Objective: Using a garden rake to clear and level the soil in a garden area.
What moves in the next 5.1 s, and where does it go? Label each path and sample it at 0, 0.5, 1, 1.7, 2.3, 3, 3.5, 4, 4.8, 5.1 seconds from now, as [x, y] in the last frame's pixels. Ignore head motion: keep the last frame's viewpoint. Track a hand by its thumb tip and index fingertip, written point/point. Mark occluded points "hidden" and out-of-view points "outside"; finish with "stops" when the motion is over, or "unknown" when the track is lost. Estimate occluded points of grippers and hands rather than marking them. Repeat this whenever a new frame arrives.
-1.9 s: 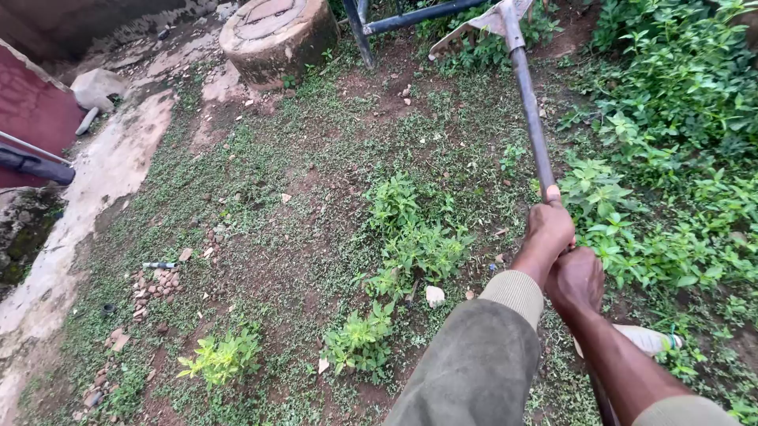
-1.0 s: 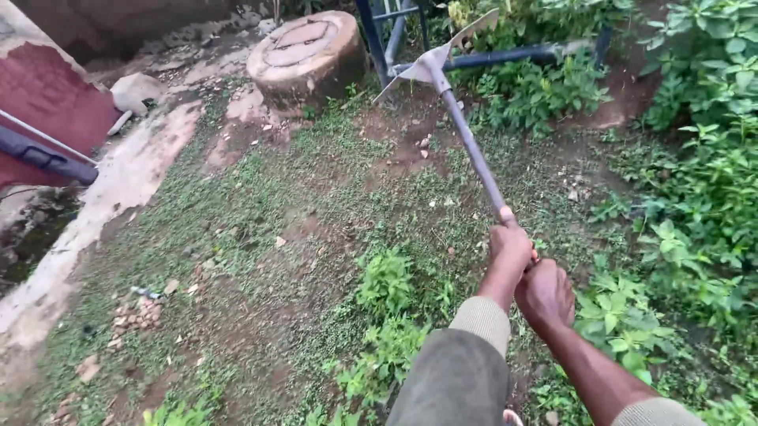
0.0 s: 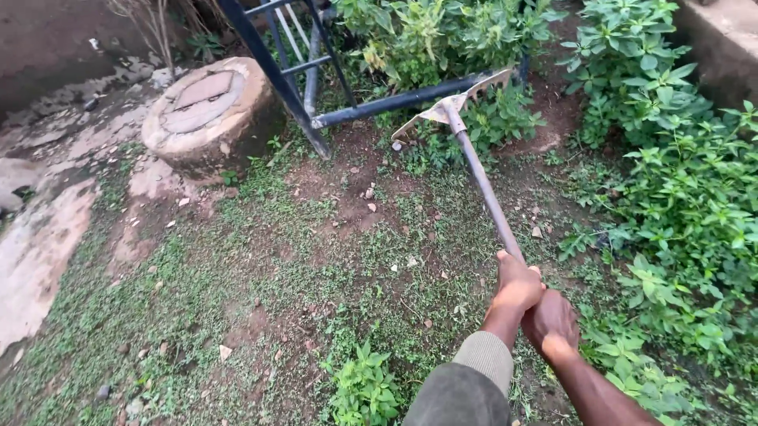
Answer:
long-handled metal garden rake: [489, 198] [493, 185] [474, 165] [467, 186] [467, 187] [477, 218] [487, 217] [463, 187] [472, 210] [483, 242]
left hand: [535, 269]/[512, 259] [523, 238]/[514, 231] [502, 200]/[497, 202] [488, 207]/[473, 202] [480, 209]/[479, 208] [492, 249]/[487, 248] [514, 250]/[501, 244] [476, 214]/[470, 206] [501, 242]/[494, 245] [520, 278]/[500, 270]
right hand: [522, 294]/[536, 308] [518, 261]/[530, 273] [511, 219]/[522, 245] [484, 224]/[490, 233] [476, 218]/[477, 224] [495, 262]/[496, 278] [508, 274]/[511, 281] [482, 231]/[480, 218] [505, 262]/[497, 257] [525, 314]/[520, 304]

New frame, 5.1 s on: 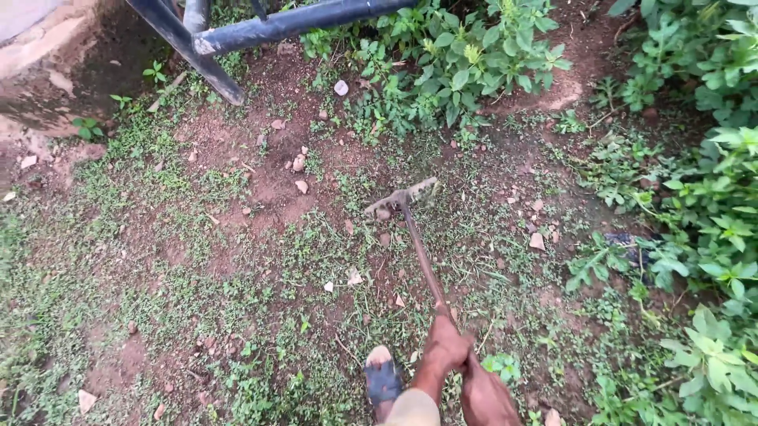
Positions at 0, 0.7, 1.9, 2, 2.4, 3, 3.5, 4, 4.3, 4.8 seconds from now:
long-handled metal garden rake: [425, 264] [405, 212] [416, 238] [422, 248] [454, 306] [463, 301] [434, 255] [433, 265] [449, 283] [481, 348]
left hand: [468, 335]/[444, 313] [455, 269]/[420, 253] [446, 302]/[437, 294] [454, 312]/[441, 298] [492, 393]/[466, 354] [496, 384]/[466, 335] [462, 318]/[448, 296] [470, 336]/[450, 311] [491, 357]/[470, 337] outside/[490, 395]
right hand: [471, 375]/[467, 353] [439, 298]/[440, 304] [432, 338]/[438, 342] [440, 352]/[444, 355] outside outside [462, 358]/[458, 358] [469, 374]/[466, 373] [485, 393]/[480, 386] outside

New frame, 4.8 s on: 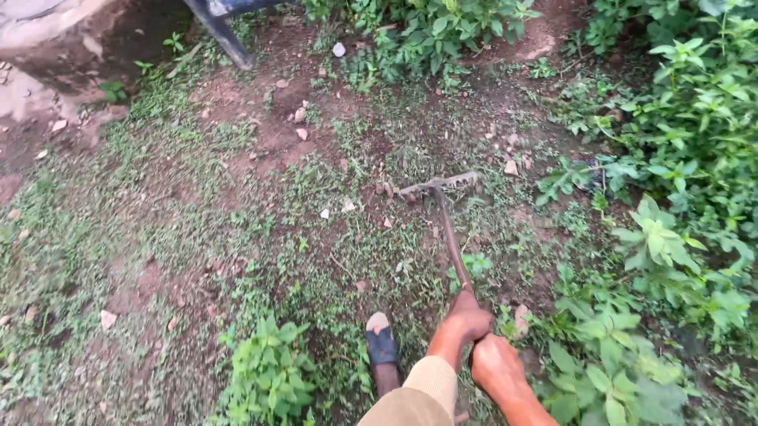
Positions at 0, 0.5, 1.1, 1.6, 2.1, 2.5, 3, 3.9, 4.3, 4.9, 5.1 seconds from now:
long-handled metal garden rake: [454, 250] [467, 326] [468, 340] [371, 274] [371, 290] [399, 321] [425, 365] outside [438, 361] [436, 374] [441, 395]
left hand: [486, 319]/[462, 291] [509, 421]/[492, 403] outside [415, 341]/[399, 321] [416, 344]/[401, 321] [449, 381]/[436, 364] outside/[481, 425] outside outside/[471, 415] outside outside
right hand: [484, 363]/[485, 358] outside outside [418, 386]/[420, 382] [416, 367]/[428, 375] [456, 424]/outside outside outside outside outside outside

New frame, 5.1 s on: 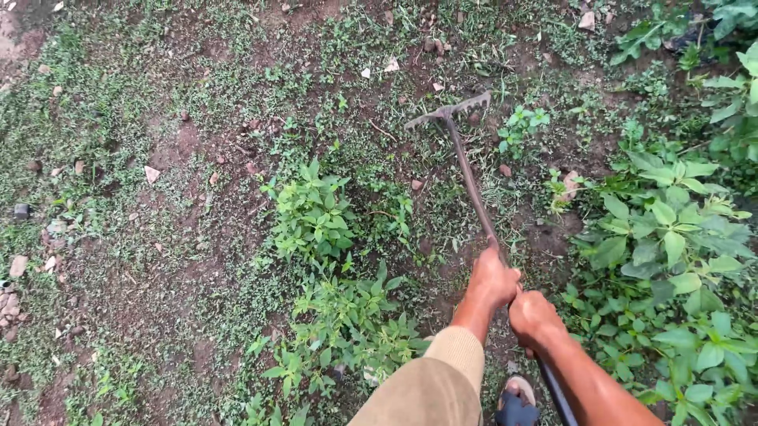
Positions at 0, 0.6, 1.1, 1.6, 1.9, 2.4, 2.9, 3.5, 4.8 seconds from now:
long-handled metal garden rake: [474, 195] [485, 240] [513, 326] [534, 369] [519, 349] [486, 290] [494, 332] [517, 378] [454, 304]
left hand: [517, 273]/[502, 257] [522, 326]/[509, 298] outside/[551, 413] outside outside/[526, 404] [511, 340]/[504, 327] [531, 420]/[517, 395] outside [490, 365]/[472, 348]
right hand: [517, 289]/[518, 324] [536, 356]/[532, 380] outside outside outside [513, 389]/[514, 405] outside outside [487, 394]/[492, 393]

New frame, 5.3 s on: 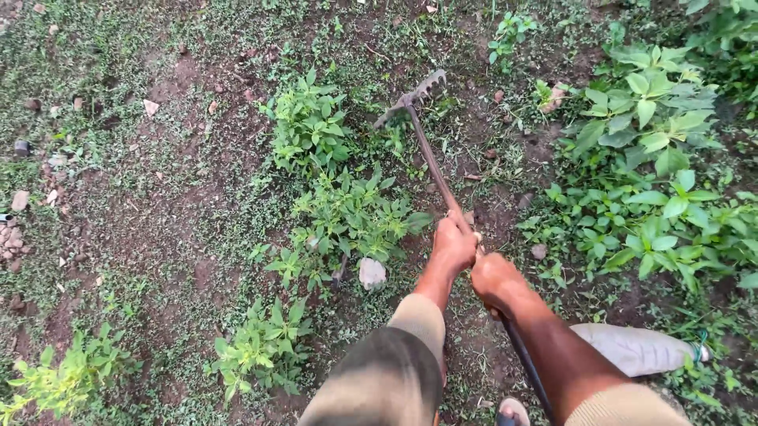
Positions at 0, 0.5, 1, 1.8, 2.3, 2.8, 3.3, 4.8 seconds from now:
long-handled metal garden rake: [438, 178] [488, 214] [528, 287] [538, 217] [536, 243] [538, 296] [532, 312] [520, 312]
left hand: [476, 235]/[465, 227] [535, 286]/[519, 273] [605, 385]/[567, 351] [571, 302]/[556, 284] [567, 332]/[546, 310] [568, 382]/[543, 350] outside/[547, 390] [554, 404]/[538, 374]
right hand: [478, 258]/[480, 287] [539, 315]/[541, 345] [590, 411]/outside [563, 329]/[561, 351] [546, 352]/[550, 386] [565, 413]/outside outside outside

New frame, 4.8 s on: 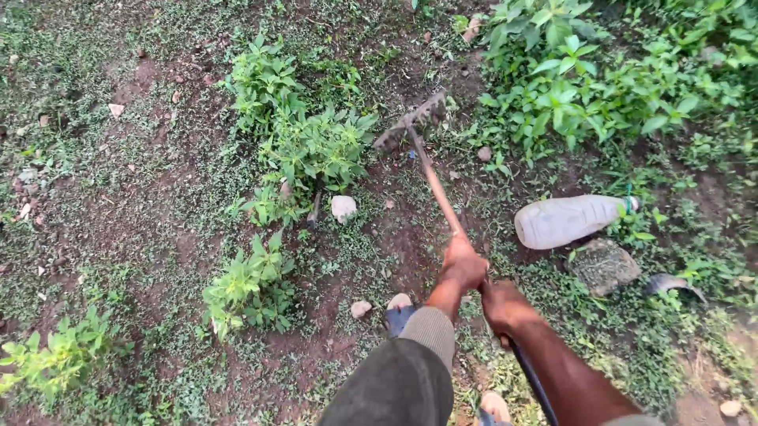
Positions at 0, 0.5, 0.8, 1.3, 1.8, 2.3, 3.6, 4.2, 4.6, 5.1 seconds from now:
long-handled metal garden rake: [441, 196] [478, 266] [461, 244] [436, 171] [440, 207] [453, 258] [460, 249] [463, 251] [465, 206] [469, 217]
left hand: [479, 265]/[467, 249] [540, 361]/[498, 326] [521, 335]/[482, 300] [478, 228]/[461, 220] [488, 271]/[462, 257] [520, 339]/[488, 312] [518, 340]/[493, 317] [518, 359]/[496, 334] [496, 265]/[491, 258] [500, 285]/[476, 251]
right hand: [480, 288]/[486, 321] [526, 379]/[539, 408] [507, 367]/[512, 377] [476, 247]/[482, 262] [487, 292]/[484, 321] [516, 347]/[527, 385] [513, 362]/[520, 388] [508, 373]/[515, 399] [498, 283]/[484, 285] [504, 328]/[502, 352]

